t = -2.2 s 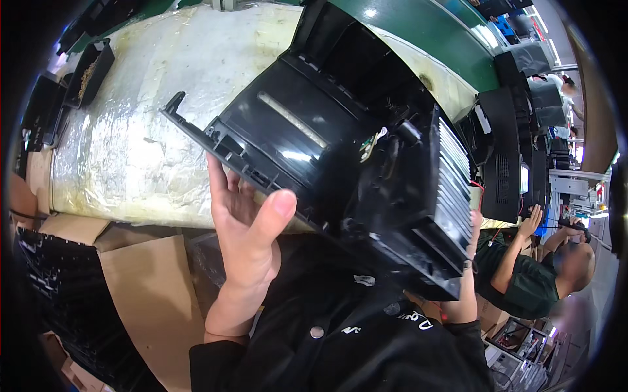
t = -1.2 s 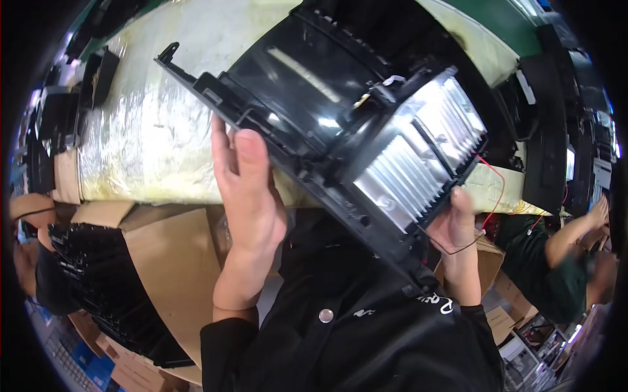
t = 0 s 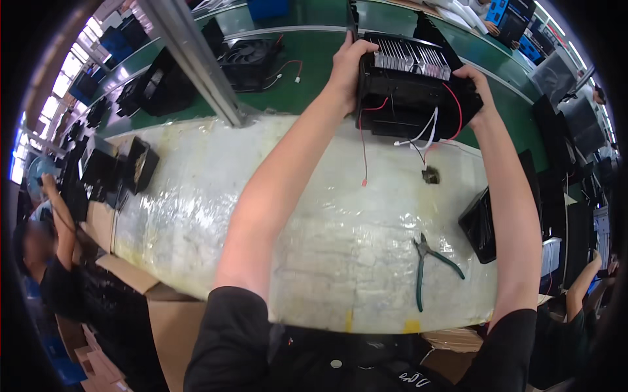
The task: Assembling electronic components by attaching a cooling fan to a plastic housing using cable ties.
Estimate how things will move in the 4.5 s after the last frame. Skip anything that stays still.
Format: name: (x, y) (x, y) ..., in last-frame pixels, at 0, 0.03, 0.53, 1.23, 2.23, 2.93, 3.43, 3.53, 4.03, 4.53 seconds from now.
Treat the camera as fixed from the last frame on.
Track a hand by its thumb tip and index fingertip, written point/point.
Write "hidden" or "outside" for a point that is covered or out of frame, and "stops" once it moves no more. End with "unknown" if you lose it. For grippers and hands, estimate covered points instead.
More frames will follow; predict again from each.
black plastic housing: (414, 90) (412, 90) (444, 143) stops
cooling fan and heatsink assembly: (410, 73) (408, 73) (445, 132) stops
cooling fan and heatsink assembly: (247, 61) (247, 61) (247, 61) (277, 48) (411, 332) (321, 259) (325, 259) (328, 261) (325, 271) (330, 274)
black cable tie: hidden hidden hidden hidden hidden hidden hidden hidden (443, 220) (326, 256)
left hand: (370, 52)/(369, 42) (371, 51)/(371, 43) (373, 152)/(357, 160) (317, 127)/(270, 107) (346, 335)/(340, 320) (285, 259)/(276, 236) (273, 270)/(269, 249) (275, 278)/(272, 256) (278, 294)/(266, 265) (267, 291)/(270, 273)
right hand: (455, 73)/(443, 75) (451, 72)/(441, 74) (333, 29)/(334, 32) (297, 29)/(312, 32) (453, 316)/(451, 289) (467, 286)/(469, 270) (480, 209)/(489, 205) (482, 209)/(491, 205) (453, 241)/(447, 231) (327, 274)/(313, 263)

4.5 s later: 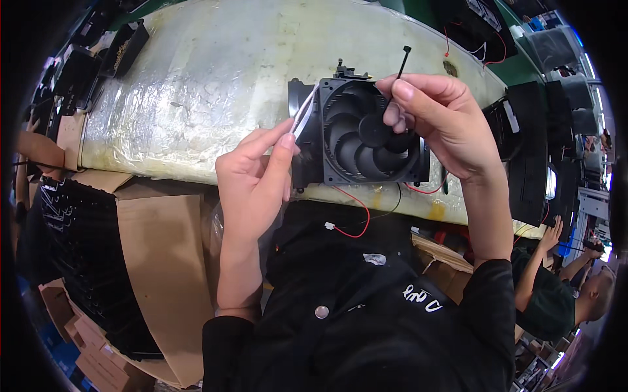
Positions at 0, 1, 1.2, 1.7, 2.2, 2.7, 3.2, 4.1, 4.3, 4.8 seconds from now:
cooling fan and heatsink assembly: (363, 132) (346, 140) (350, 137) (359, 127) (362, 127) (363, 125) (365, 130) (364, 136) (358, 131) (359, 125)
black cable tie: (400, 71) (310, 107) (305, 123) (301, 128) (301, 128) (298, 131) (312, 127) (308, 129) (320, 130) (320, 145)
left hand: (291, 140)/(294, 120) (287, 144)/(296, 130) (294, 156)/(302, 137) (294, 160)/(296, 137) (288, 140)/(302, 137) (289, 139)/(302, 142) (310, 145)/(302, 117) (315, 143)/(309, 119) (321, 145)/(322, 129) (317, 155)/(322, 143)
right hand: (403, 89)/(375, 86) (321, 108)/(307, 94) (324, 121)/(306, 108) (323, 124)/(314, 115) (321, 126)/(309, 113) (325, 125)/(305, 118) (328, 121)/(303, 96) (314, 126)/(300, 87) (332, 127)/(320, 98) (337, 143)/(342, 135)

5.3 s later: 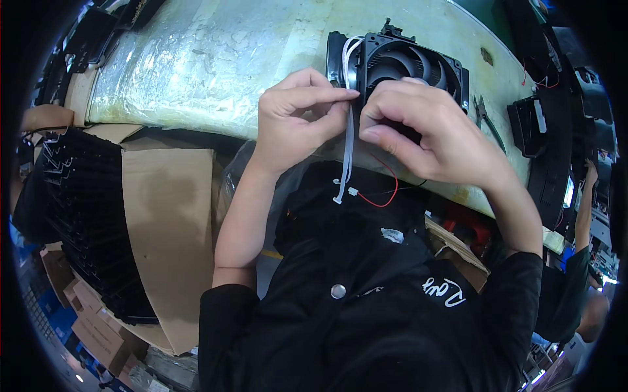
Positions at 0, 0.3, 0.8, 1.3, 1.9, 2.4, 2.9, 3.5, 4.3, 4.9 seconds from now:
cooling fan and heatsink assembly: (402, 86) (409, 94) (401, 90) (394, 87) (399, 90) (410, 93) (397, 89) (392, 92) (402, 94) (421, 64)
green-handled cutting pliers: (485, 120) (485, 120) (485, 120) (485, 120) (484, 144) (590, 143) (398, 84) (385, 98) (488, 140) (531, 161)
black cable tie: (357, 97) (357, 95) (346, 88) (320, 88) (343, 92) (346, 91) (343, 91) (344, 94) hidden hidden
left hand: (345, 107)/(356, 96) (345, 105)/(354, 89) (334, 97)/(343, 82) (320, 94)/(326, 83) (334, 99)/(339, 86) (337, 100)/(337, 88) (334, 97)/(331, 85) (333, 95)/(330, 89) (286, 156)/(283, 150) outside
right hand: (377, 143)/(383, 138) (349, 183)/(352, 162) (370, 153)/(379, 130) (385, 107)/(389, 104) (484, 162)/(493, 136) unknown

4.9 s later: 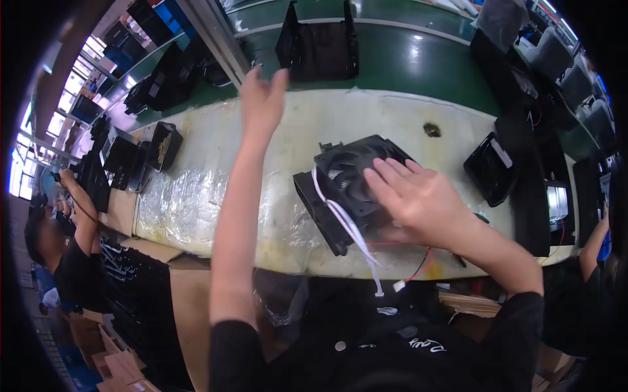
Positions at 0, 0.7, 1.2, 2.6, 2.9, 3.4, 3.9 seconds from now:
cooling fan and heatsink assembly: (358, 186) (457, 218) (450, 262) (427, 271) (422, 272) (431, 269) (425, 263)
black plastic housing: (319, 51) (368, 89) (361, 201) stops
left hand: (285, 84)/(256, 76) (321, 71)/(314, 70) (312, 210)/(257, 187) (303, 211)/(294, 183) (300, 214)/(294, 187) (301, 212)/(295, 183) (301, 211)/(293, 181)
right hand: (393, 219)/(376, 172) (508, 246)/(483, 215) (500, 273)/(483, 241) (467, 284)/(445, 258) (458, 282)/(438, 255) (463, 281)/(445, 258) (456, 271)/(443, 247)

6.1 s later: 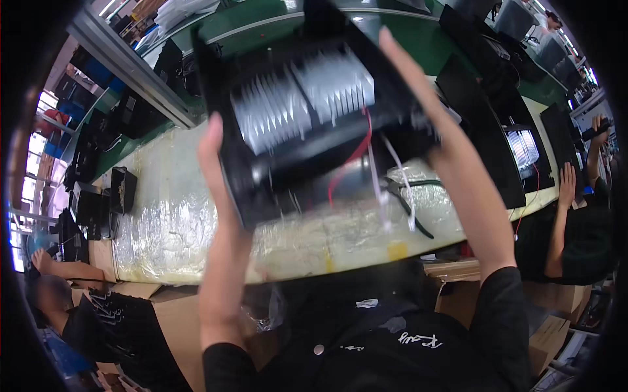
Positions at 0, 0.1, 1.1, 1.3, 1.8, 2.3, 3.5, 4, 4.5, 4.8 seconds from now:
cooling fan and heatsink assembly: (309, 118) (309, 73) (363, 49) stops
black plastic housing: (319, 132) (315, 91) (362, 51) stops
cooling fan and heatsink assembly: hidden hidden (217, 70) (228, 61) (227, 107) (321, 255) (306, 206) (313, 208) (309, 213) (309, 217)
left hand: (226, 133)/(262, 109) (228, 52)/(265, 42) (211, 59)/(205, 76) (217, 58)/(214, 69) (209, 152)/(187, 134) (297, 313)/(281, 283) (256, 198)/(251, 193) (262, 206)/(261, 196) (259, 219)/(261, 207) (253, 225)/(253, 214)
right hand: (383, 55)/(352, 66) (367, 16)/(337, 29) (390, 0)/outside outside (244, 71)/(215, 27) (363, 254)/(326, 133) (438, 138)/(427, 131) (438, 128)/(435, 119) (442, 132)/(440, 123) (443, 124)/(443, 101)

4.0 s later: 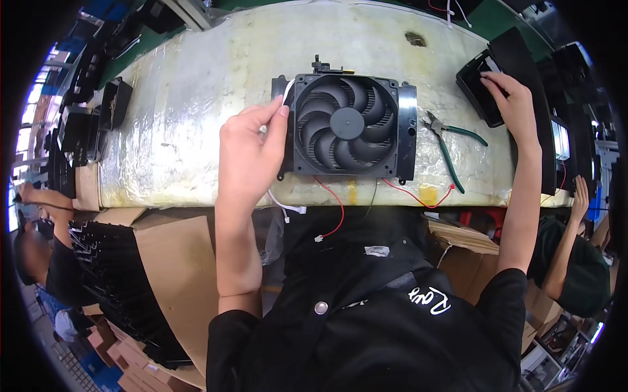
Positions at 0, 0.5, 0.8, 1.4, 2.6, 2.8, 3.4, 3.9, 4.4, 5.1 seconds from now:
cooling fan and heatsink assembly: (345, 125) (338, 131) (336, 136) (343, 129) (337, 129) (335, 130) (341, 130) (347, 133) (342, 136) (343, 137)
black cable tie: hidden (487, 83) (497, 78) (296, 73) (283, 132) (286, 131) (291, 140) (303, 145) stops
left hand: (283, 111)/(282, 101) (276, 128)/(279, 115) (267, 134)/(268, 122) (273, 144)/(277, 128) (279, 171)/(287, 144) (281, 170)/(284, 138) (287, 177)/(290, 155) (313, 187)/(321, 179) (301, 174)/(271, 136) (309, 175)/(284, 132)
right hand: (488, 86)/(486, 76) (491, 90)/(491, 81) (503, 81)/(507, 60) (293, 72)/(297, 64) (299, 127)/(303, 124) (300, 131)/(303, 125) (310, 140)/(312, 135) (328, 156)/(314, 147) (326, 145)/(313, 140) (319, 143)/(311, 139)

